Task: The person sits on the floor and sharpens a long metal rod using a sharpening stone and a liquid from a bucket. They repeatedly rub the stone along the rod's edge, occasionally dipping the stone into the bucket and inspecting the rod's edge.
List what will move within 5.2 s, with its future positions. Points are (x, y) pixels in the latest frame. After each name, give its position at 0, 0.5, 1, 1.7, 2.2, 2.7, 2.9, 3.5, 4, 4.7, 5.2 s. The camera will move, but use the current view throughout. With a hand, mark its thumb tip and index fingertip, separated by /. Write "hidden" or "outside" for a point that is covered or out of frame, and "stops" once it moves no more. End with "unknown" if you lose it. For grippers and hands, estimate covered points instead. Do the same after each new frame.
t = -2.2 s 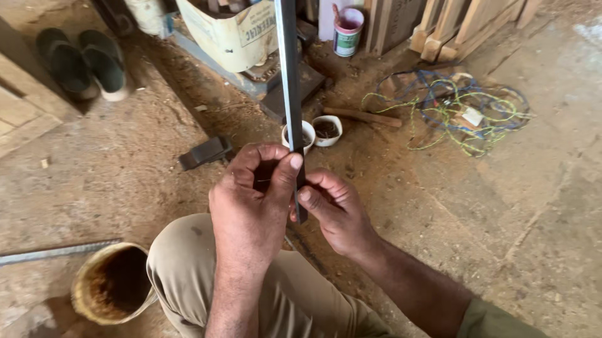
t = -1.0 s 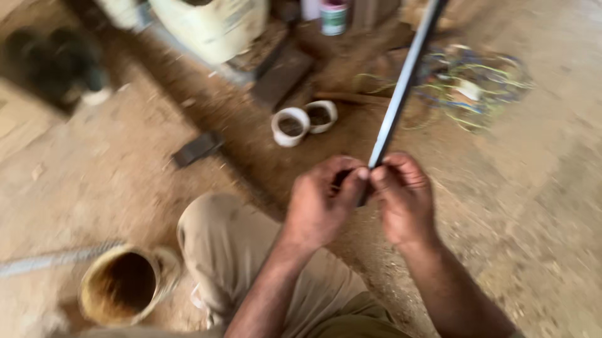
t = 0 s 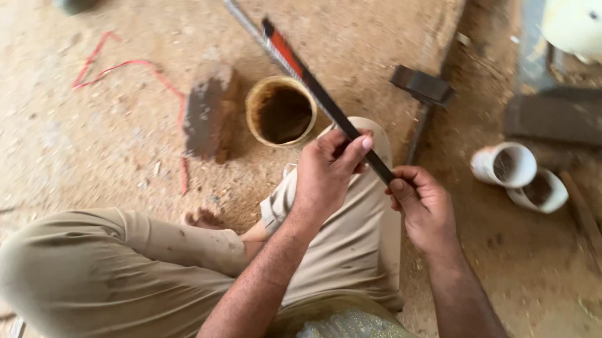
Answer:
dark metal blade with orange mark: (329, 105) (309, 137) (311, 158) (251, 174) (261, 168) (268, 166) (269, 165) (275, 161) (279, 155) (281, 170) (299, 174)
left hand: (369, 139)/(371, 136) (290, 137)/(292, 126) (263, 135)/(266, 137) (201, 173)/(209, 178) (199, 173)/(223, 171) (214, 166)/(222, 157) (213, 166)/(222, 156) (216, 166)/(225, 165) (216, 164)/(230, 158) (211, 167)/(212, 165) (215, 170)/(212, 166)
right hand: (397, 182)/(391, 176) (386, 184)/(377, 182) (396, 191)/(389, 197) (319, 167)/(323, 159) (336, 157)/(335, 155) (334, 165)/(334, 156) (336, 164)/(335, 153) (347, 164)/(345, 152) (356, 160)/(356, 151) (363, 190)/(360, 173) (377, 192)/(374, 179)

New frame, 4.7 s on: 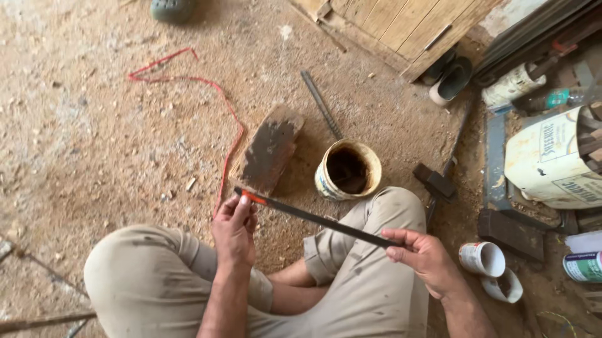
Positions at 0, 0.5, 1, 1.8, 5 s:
dark metal blade with orange mark: (317, 220) (330, 227) (318, 221) (317, 212) hidden
left hand: (243, 200)/(242, 199) (248, 204)/(244, 199) (244, 203)/(245, 206) (249, 192)/(243, 183) (262, 198)/(266, 199)
right hand: (390, 253)/(383, 237) (392, 256)/(386, 244) (391, 253)/(384, 241) (402, 231)/(391, 232) (377, 44)/(375, 45)

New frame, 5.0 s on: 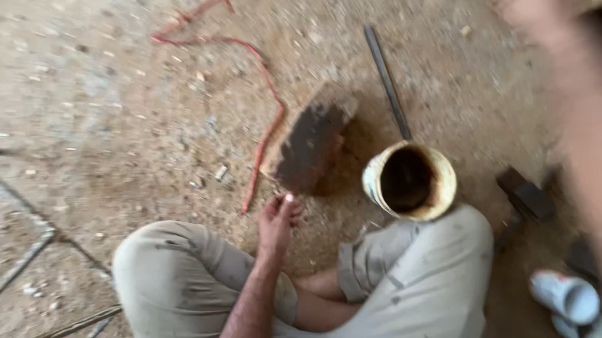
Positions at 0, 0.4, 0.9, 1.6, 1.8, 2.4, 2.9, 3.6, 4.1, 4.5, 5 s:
blue-teal metal blade: (388, 83) (381, 81) (377, 83) (391, 90) (403, 94) (308, 195) (293, 201) (295, 208) (294, 212) (295, 209) (293, 205)
small dark sharpening stone: (532, 200) (532, 200) (532, 200) (532, 200) (532, 200) (532, 200) (532, 200) (532, 200) (532, 200) (532, 200) (498, 196)
left hand: (287, 197)/(291, 197) (282, 199)/(284, 198) (278, 202)/(280, 200) (280, 205)/(283, 203) (279, 207)/(281, 204) (281, 238)/(285, 227) (291, 233)/(294, 239) (294, 241)/(292, 246) stops
right hand: outside (391, 118)/(400, 109) (392, 124)/(399, 113) (412, 129)/(417, 125) (421, 130)/(422, 125) (310, 235)/(311, 226) (368, 192)/(371, 178) (371, 210)/(387, 202) (383, 221)/(376, 205) (402, 156)/(402, 159) (510, 189)/(510, 190)

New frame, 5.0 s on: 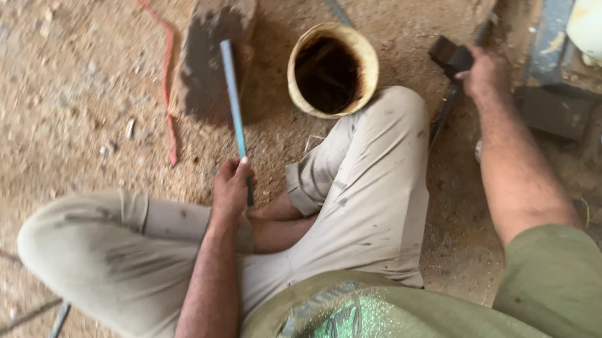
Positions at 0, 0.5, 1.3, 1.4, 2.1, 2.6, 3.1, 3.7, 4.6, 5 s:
blue-teal metal blade: (237, 120) (240, 111) (235, 106) (234, 107) (234, 109) (233, 108) (231, 101) (229, 97) (235, 114) (230, 109)
small dark sharpening stone: (463, 60) (332, 98) (233, 139) (227, 139) (231, 126) (237, 135) (223, 140) (228, 122) (183, 58) (212, 114)
left hand: (245, 158)/(250, 164) (244, 151)/(252, 159) (245, 146)/(261, 153) (243, 146)/(260, 155) (240, 146)/(261, 156) (243, 145)/(258, 151) (240, 145)/(257, 151) (239, 142)/(257, 152) (240, 148)/(257, 158) (240, 148)/(256, 159)
right hand: (474, 48)/(476, 51) (343, 99)/(329, 81) (255, 143)/(241, 107) (243, 143)/(230, 115) (260, 99)/(242, 104) (251, 115)/(254, 99) (237, 141)/(232, 113) (236, 127)/(231, 112) (203, 49)/(205, 34) (222, 117)/(216, 104)

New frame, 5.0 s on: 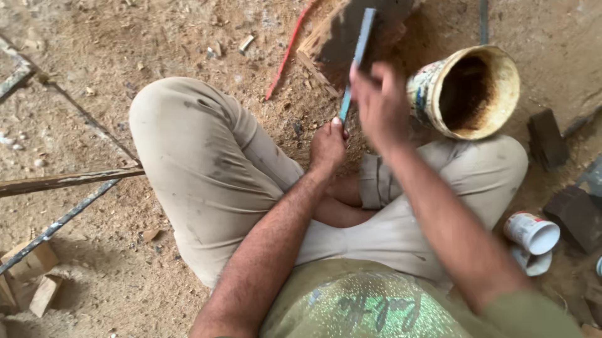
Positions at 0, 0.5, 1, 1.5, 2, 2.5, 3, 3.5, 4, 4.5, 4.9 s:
small dark sharpening stone: (371, 80) (363, 109) (361, 99) (374, 53) (389, 12) (384, 14) (377, 68) (361, 110) (371, 73) (381, 22) (378, 48)
right hand: (358, 85)/(360, 70) (353, 117)/(350, 104) (348, 109)/(346, 95) (357, 64)/(356, 54) (369, 26)/(374, 8) (366, 30)/(372, 11) (367, 74)/(365, 65) (353, 120)/(348, 109) (358, 80)/(354, 66) (361, 39)/(365, 21) (373, 61)/(374, 56)

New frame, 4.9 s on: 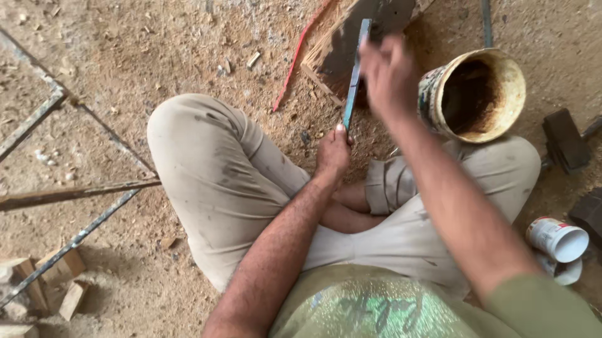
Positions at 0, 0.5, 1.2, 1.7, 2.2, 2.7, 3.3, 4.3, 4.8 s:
blue-teal metal blade: (353, 89) (353, 83) (359, 89) (378, 89) (362, 94) (369, 101) (354, 93) (353, 88) (353, 85)
small dark sharpening stone: (376, 47) (367, 97) (392, 71) (414, 129) (394, 144) (419, 146) (370, 130) (368, 69) (368, 98)
left hand: (337, 124)/(350, 141) (340, 122)/(352, 137) (345, 123)/(353, 137) (361, 119)/(365, 134) (372, 114)/(375, 125) (358, 126)/(362, 133) (344, 132)/(353, 146) stops
right hand: (371, 60)/(373, 55) (356, 108)/(353, 93) (375, 84)/(376, 64) (410, 138)/(415, 116) (390, 156)/(393, 134) (416, 157)/(418, 132) (362, 140)/(368, 116) (357, 72)/(359, 60) (354, 107)/(350, 94)

